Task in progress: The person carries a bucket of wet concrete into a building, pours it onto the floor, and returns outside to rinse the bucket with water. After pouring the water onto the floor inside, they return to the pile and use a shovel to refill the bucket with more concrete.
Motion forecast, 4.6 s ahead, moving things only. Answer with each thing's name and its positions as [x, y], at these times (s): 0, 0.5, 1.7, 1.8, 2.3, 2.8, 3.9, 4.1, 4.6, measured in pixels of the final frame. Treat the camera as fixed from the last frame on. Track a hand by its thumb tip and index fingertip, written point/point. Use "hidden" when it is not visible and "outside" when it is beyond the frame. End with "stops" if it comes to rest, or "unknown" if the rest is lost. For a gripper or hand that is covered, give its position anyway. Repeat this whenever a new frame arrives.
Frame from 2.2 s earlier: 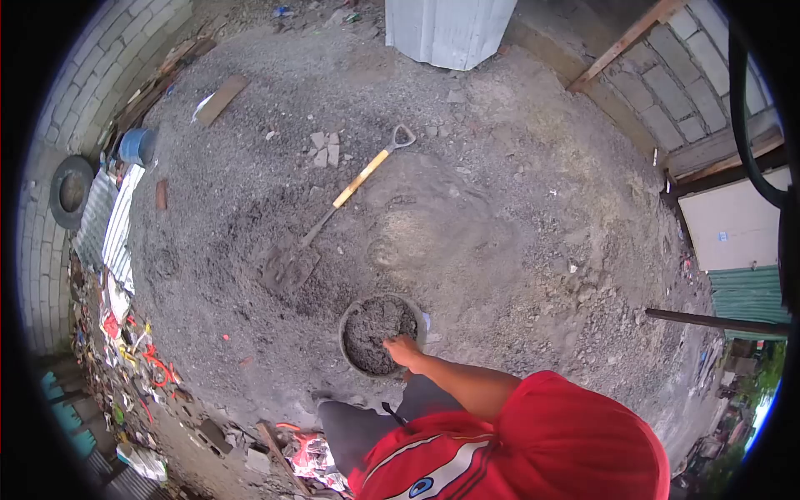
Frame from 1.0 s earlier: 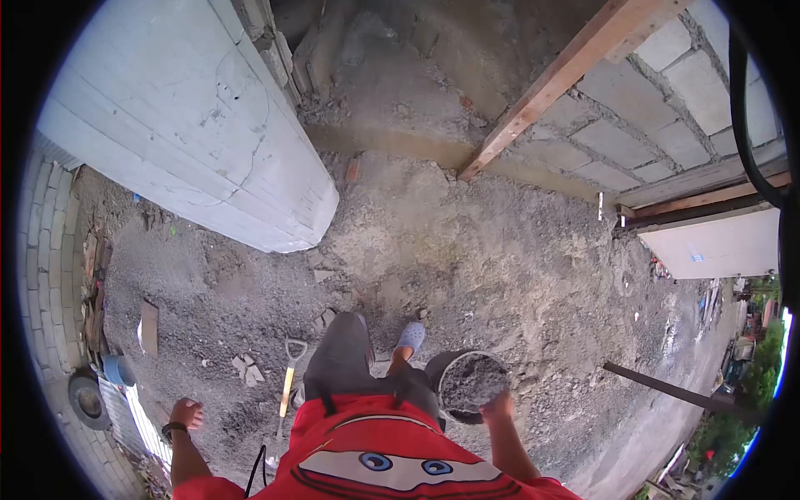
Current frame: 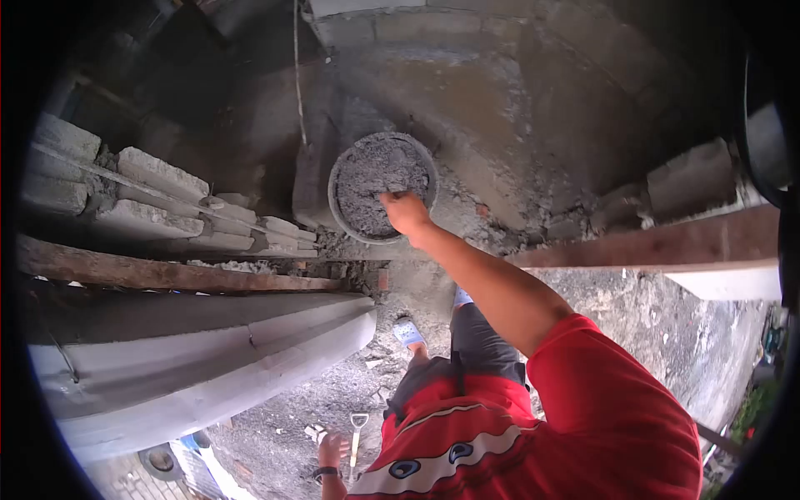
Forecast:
grey-green cement-stained bucket: [382, 187] [355, 174] [358, 179] [360, 183] [362, 187] [366, 188] [303, 125] [265, 112] [214, 100]
left hand: [339, 431]/[341, 432] [405, 450]/[405, 448] [152, 200]/[116, 224] [131, 116]/[88, 158] unknown
right hand: [372, 186]/[382, 201] [334, 138]/[342, 154] [337, 176]/[336, 171] [339, 177]/[343, 176] [355, 163]/[357, 164] [335, 173]/[343, 176] [237, 77]/[242, 86] [191, 62]/[199, 65] [162, 60]/[170, 62]

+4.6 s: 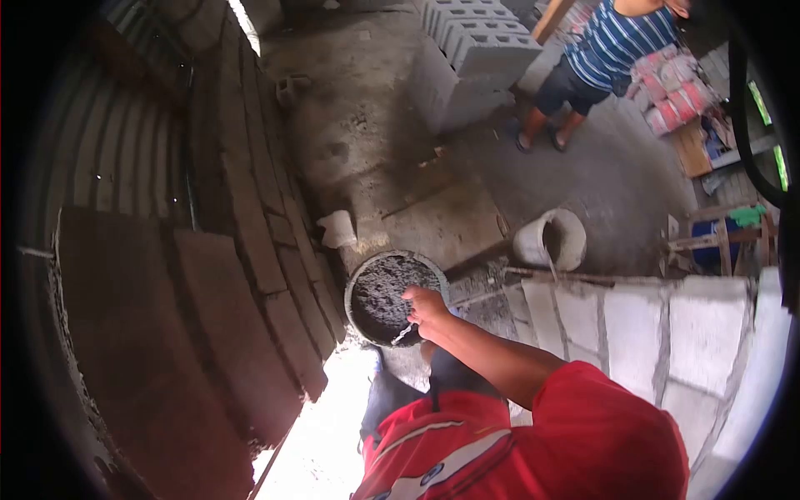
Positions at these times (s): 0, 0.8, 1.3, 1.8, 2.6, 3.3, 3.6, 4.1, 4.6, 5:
grey-green cement-stained bucket: [396, 297] [466, 218] stops
left hand: [148, 463]/[122, 447] [193, 426]/[164, 416] [294, 425]/[217, 397] [490, 204]/[489, 178] [322, 108]/[320, 113] [376, 51]/[376, 52] [444, 21]/[441, 25] [506, 28]/[517, 32] [508, 54]/[527, 48] [509, 58]/[528, 54]
right hand: [402, 292]/[404, 292] [465, 202]/[466, 205] [462, 237]/[479, 229] [514, 291]/[513, 282] [503, 179]/[501, 188] [482, 205]/[487, 202] [515, 143]/[513, 147] [378, 165]/[381, 168] [491, 183]/[487, 185] [496, 222]/[492, 219]

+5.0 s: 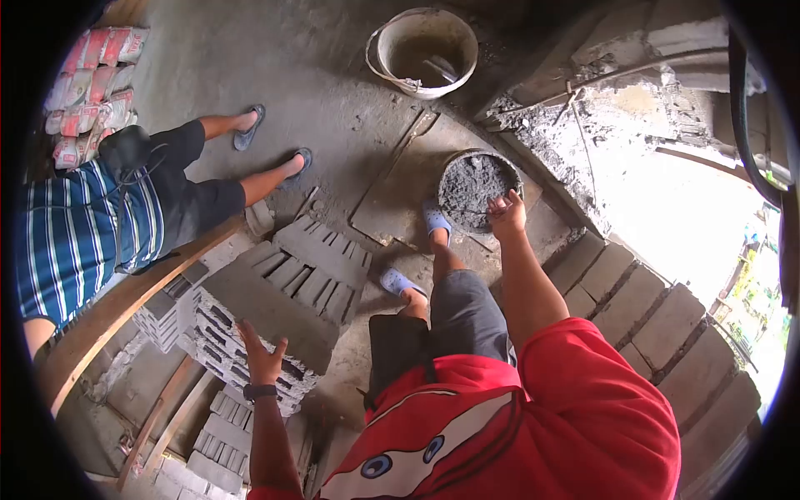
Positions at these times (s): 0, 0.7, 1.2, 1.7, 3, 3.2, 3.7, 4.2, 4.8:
grey-green cement-stained bucket: [479, 191] [475, 190] [452, 178] [351, 134] [239, 49] [263, 59] [260, 36] [231, 22] [245, 29]
left hand: [284, 338]/[243, 318] [276, 339]/[237, 317] [266, 344]/[231, 316] [242, 340]/[215, 320] [197, 75]/[208, 78] [230, 89]/[246, 86] [238, 52]/[248, 47] [184, 30]/[201, 32] [222, 44]/[248, 40]
right hand: [511, 188]/[502, 189] [502, 181]/[498, 192] [453, 166]/[453, 171] [320, 112]/[324, 123] [197, 46]/[208, 42] [206, 24]/[218, 20] [196, 12]/[206, 10] [182, 17]/[192, 13] [197, 27]/[193, 18]

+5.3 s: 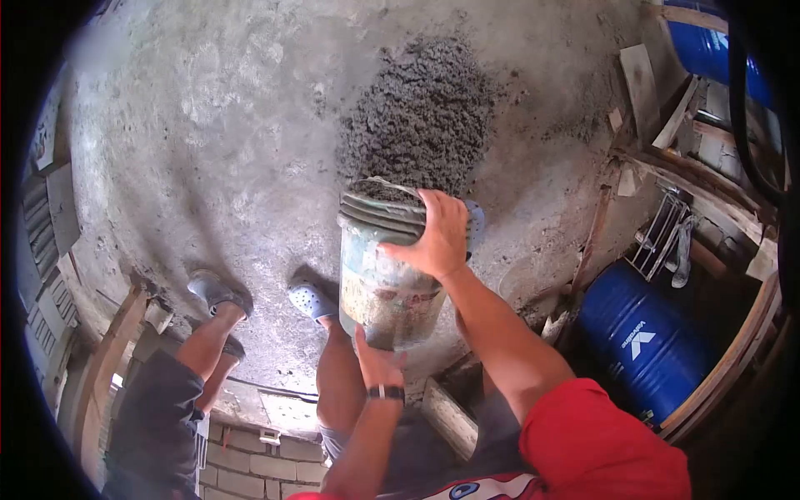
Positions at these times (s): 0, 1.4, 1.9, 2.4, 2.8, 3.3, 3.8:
grey-green cement-stained bucket: [394, 269] [636, 393] hidden hidden outside [368, 497] [345, 481]
right hand: [389, 244]/[424, 190] [767, 319]/[725, 275] unknown

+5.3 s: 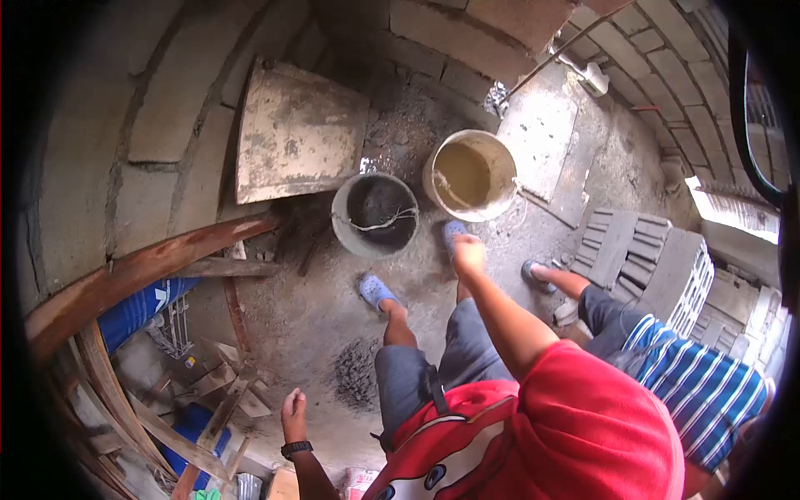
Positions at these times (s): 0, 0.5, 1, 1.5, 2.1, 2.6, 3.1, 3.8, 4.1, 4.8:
white plastic bucket: [471, 175] [471, 178] [496, 206] [499, 300] [366, 334] [367, 339] [354, 346] [313, 370] [417, 308] [695, 182]
left hand: [301, 393]/[299, 388] [366, 373]/[354, 362] [382, 429]/[378, 423] [402, 347]/[402, 334] [339, 414]/[354, 402] [338, 417]/[356, 406] [321, 445]/[340, 431] outside outside [494, 226]/[475, 233]
right hand: [452, 233]/[452, 236] [537, 146]/[526, 149] [505, 221]/[510, 230] outside [323, 406]/[341, 389] [320, 371]/[340, 355] [325, 388]/[349, 371] [458, 351]/[458, 336] [637, 234]/[618, 253] [749, 180]/[743, 193]

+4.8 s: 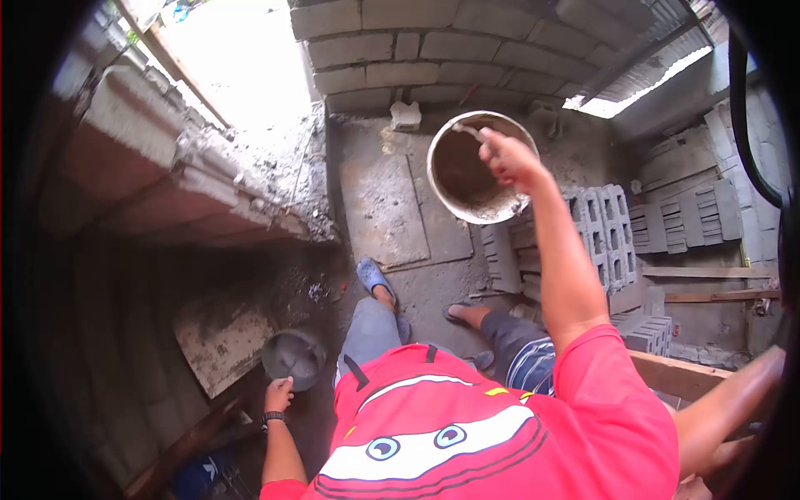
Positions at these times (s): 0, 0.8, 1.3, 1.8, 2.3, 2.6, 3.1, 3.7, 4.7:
white plastic bucket: [482, 167] [504, 80] [416, 20] outside outside outside outside [220, 4] outside
left hand: [290, 373]/[290, 378] [348, 94]/[337, 91] unknown
right hand: [485, 129]/[489, 154] [527, 43]/[533, 55] outside/[434, 6] outside outside outside outside outside outside

